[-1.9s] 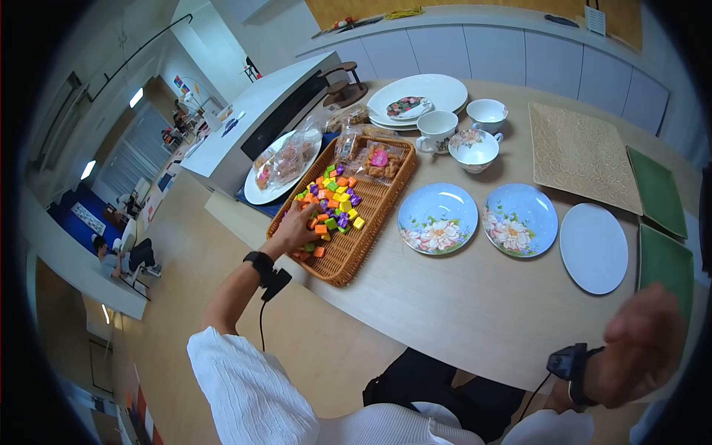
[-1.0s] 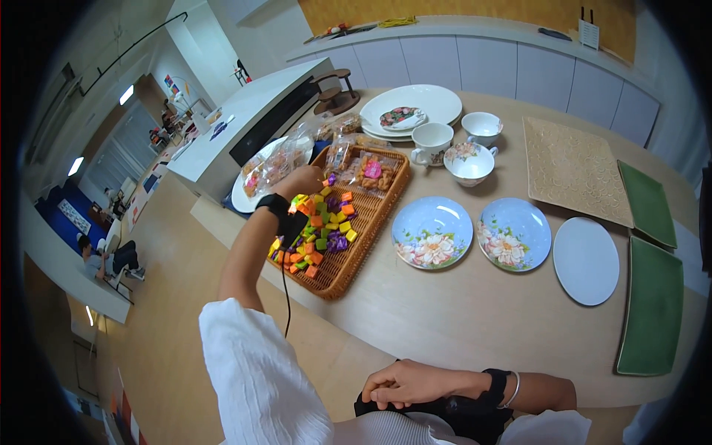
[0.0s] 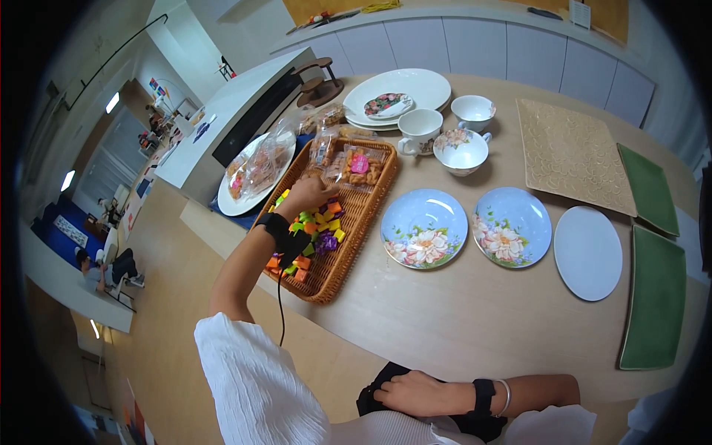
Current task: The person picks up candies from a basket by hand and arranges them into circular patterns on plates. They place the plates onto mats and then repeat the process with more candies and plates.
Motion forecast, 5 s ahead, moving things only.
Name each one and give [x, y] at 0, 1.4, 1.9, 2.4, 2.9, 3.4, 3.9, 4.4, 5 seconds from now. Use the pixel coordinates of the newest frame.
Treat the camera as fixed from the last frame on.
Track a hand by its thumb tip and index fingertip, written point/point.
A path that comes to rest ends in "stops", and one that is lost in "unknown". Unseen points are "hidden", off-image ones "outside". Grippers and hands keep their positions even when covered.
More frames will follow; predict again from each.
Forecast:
left hand: [338, 193]/[320, 186] [279, 237]/[271, 225] [293, 268]/[289, 229] [295, 200]/[292, 192] [338, 206]/[329, 192] [288, 227]/[284, 216] [315, 253]/[309, 221] [307, 248]/[307, 227] [303, 247]/[303, 225]

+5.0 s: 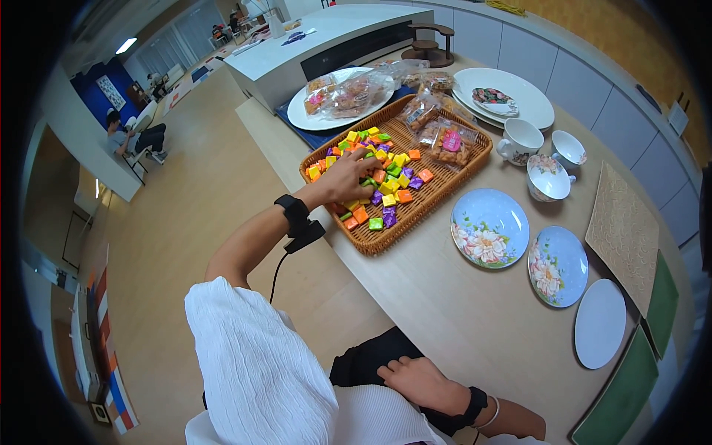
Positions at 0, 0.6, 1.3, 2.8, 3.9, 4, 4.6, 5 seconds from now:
plain white round plate: [600, 324] [600, 324] [600, 324] [600, 324] [601, 326] [602, 327] [584, 343] [570, 352]
handful of colorful wrapped candies: hidden [363, 174] [353, 124] [613, 331] [560, 349] stops
left hand: [370, 190]/[378, 169] [371, 184]/[374, 165] [362, 120]/[360, 116] [603, 338]/[613, 327] [568, 344]/[579, 342] [570, 343]/[581, 342] [549, 368]/[563, 365] [522, 375]/[536, 374]
right hand: [396, 381]/[392, 376] [399, 383]/[388, 376] [397, 384]/[394, 378] [363, 357]/[362, 349] [375, 391]/[373, 380] [390, 408]/[386, 399] [622, 330]/[616, 322] [623, 348]/[619, 333]

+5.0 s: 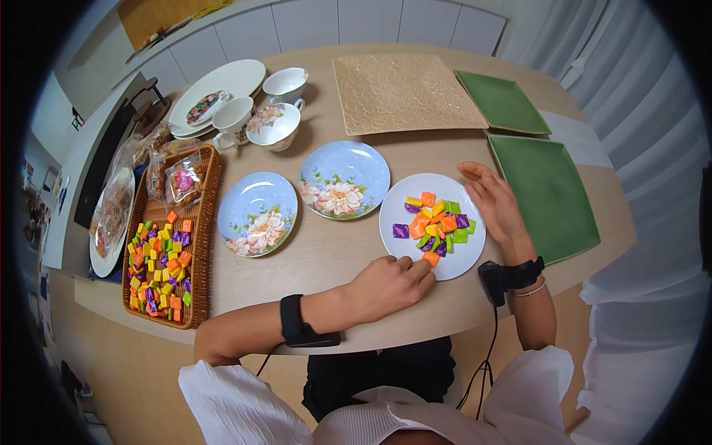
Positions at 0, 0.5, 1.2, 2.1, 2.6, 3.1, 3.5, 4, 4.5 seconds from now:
plain white round plate: [433, 226] [414, 248] stops
orange wrapped candy: [431, 258] [431, 258] [431, 258] [431, 258] [431, 258] [410, 270] [408, 272] [412, 274] [403, 277]
purple wrapped candy: [441, 249] [441, 249] [441, 249] [424, 258] [416, 263] [418, 259] [425, 273] [424, 279] [423, 280]
purple wrapped candy: [400, 230] [400, 230] [392, 243] [385, 251] [386, 247] [387, 242] stops
left hand: [404, 290]/[417, 275] [400, 285]/[403, 269] [383, 260]/[387, 245] [383, 265]/[387, 247] [388, 271]/[395, 259] [395, 292]/[406, 277] [397, 294]/[405, 276] [390, 291]/[408, 278] [398, 296]/[395, 275]
right hand: [483, 172]/[464, 166] [487, 190]/[467, 180] [446, 240]/[436, 238] [422, 278]/[412, 274] [437, 286]/[430, 281] [441, 290]/[427, 275] [442, 290]/[431, 279] [443, 294]/[433, 286] [448, 297]/[440, 286]

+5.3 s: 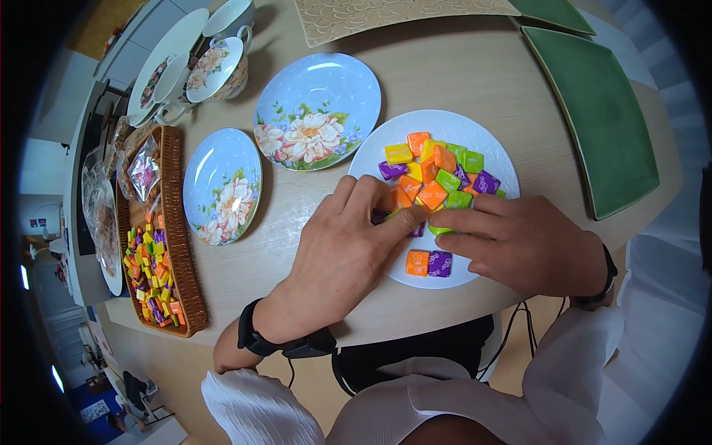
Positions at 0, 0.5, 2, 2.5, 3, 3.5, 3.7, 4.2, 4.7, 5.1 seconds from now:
green wrapped candy: [441, 227] [465, 248] [468, 257] [465, 263] [466, 263] [472, 255] stops
purple wrapped candy: [417, 229] [402, 245] hidden [405, 258] [409, 256] [407, 251] stops
green wrapped candy: [394, 215] [394, 215] [394, 215] [394, 215] [394, 215] [394, 234] [386, 239] [385, 243] stops
green wrapped candy: [477, 214] [477, 214] hidden hidden hidden [477, 227] [474, 218] [483, 227] [491, 237] [492, 248]
left hand: [395, 243]/[418, 208] [376, 258]/[386, 232] [410, 279]/[420, 244] [396, 275]/[400, 243] [402, 275]/[408, 243] [370, 244]/[388, 219] [368, 245]/[374, 227] [358, 255]/[383, 229] [369, 258]/[368, 235] [371, 257]/[369, 235]
right hand: [481, 260]/[463, 244] [490, 267]/[489, 262] [483, 259]/[477, 246] [480, 263]/[473, 250] [481, 262]/[472, 251] [501, 228]/[491, 221] [499, 232]/[488, 226] [501, 235]/[495, 226] [510, 238]/[503, 231] [511, 244]/[498, 236]

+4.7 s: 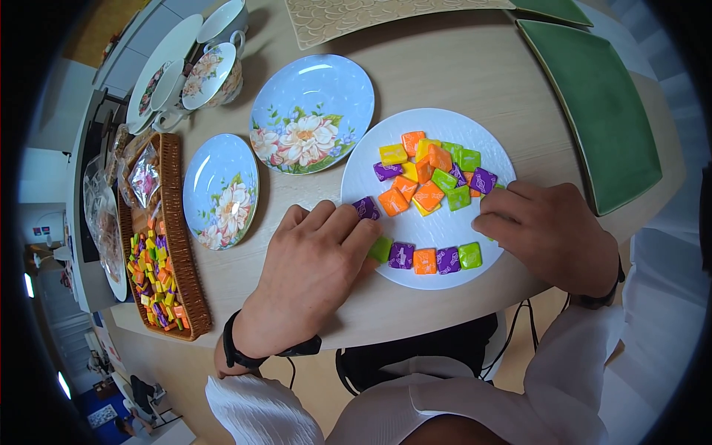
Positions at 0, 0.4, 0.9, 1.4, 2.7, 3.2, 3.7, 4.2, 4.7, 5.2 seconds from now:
green wrapped candy: [380, 249] [381, 248] [381, 247] [380, 245] [380, 245] [380, 245] [383, 237] stops
green wrapped candy: [492, 196] [492, 196] [492, 196] [484, 202] [497, 215] [499, 215] [507, 220] [501, 220] [485, 206] [485, 206]
purple wrapped candy: [366, 208] [366, 208] [366, 208] [371, 217] hidden [366, 231] [371, 228] stops
left hand: [366, 261]/[364, 238] [368, 259]/[365, 237] [366, 257]/[368, 230] [350, 233]/[374, 204] [347, 231]/[372, 210] [353, 255]/[364, 221] [355, 249]/[377, 215] [357, 245]/[377, 215] [359, 244]/[373, 213] unknown
right hand: [509, 237]/[501, 230] [511, 243]/[496, 236] [511, 236]/[496, 224] [513, 212]/[497, 206] [515, 216]/[503, 205] [518, 222]/[507, 203] [522, 220]/[518, 210] [520, 225]/[512, 207] [509, 245]/[502, 241] [505, 245]/[502, 233]

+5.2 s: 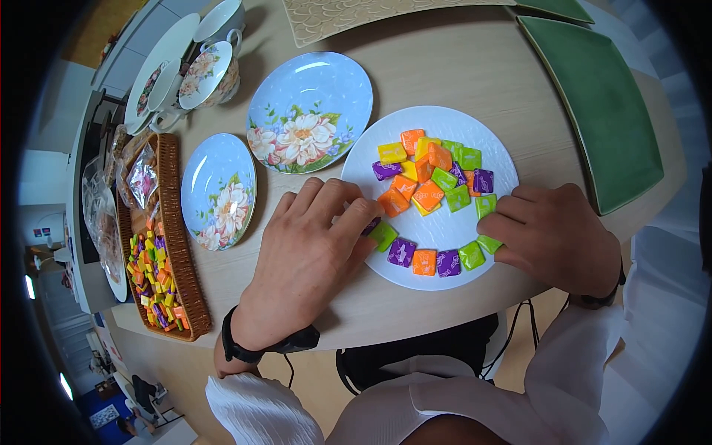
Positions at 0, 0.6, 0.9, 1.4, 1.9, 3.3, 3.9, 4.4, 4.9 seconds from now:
green wrapped candy: [486, 206] [483, 211] [502, 208] [478, 215] [492, 204] [502, 221] stops
purple wrapped candy: [484, 181] [484, 181] [484, 181] [484, 181] [484, 181] [484, 181] [491, 175] [502, 187] [503, 195]
right hand: [505, 245]/[502, 233] [513, 221]/[498, 207] [512, 216]/[505, 196] [512, 223]/[497, 207] [513, 206]/[498, 198] [519, 210]/[504, 195] [525, 192]/[505, 179] [517, 191]/[504, 179] [516, 206]/[508, 189]

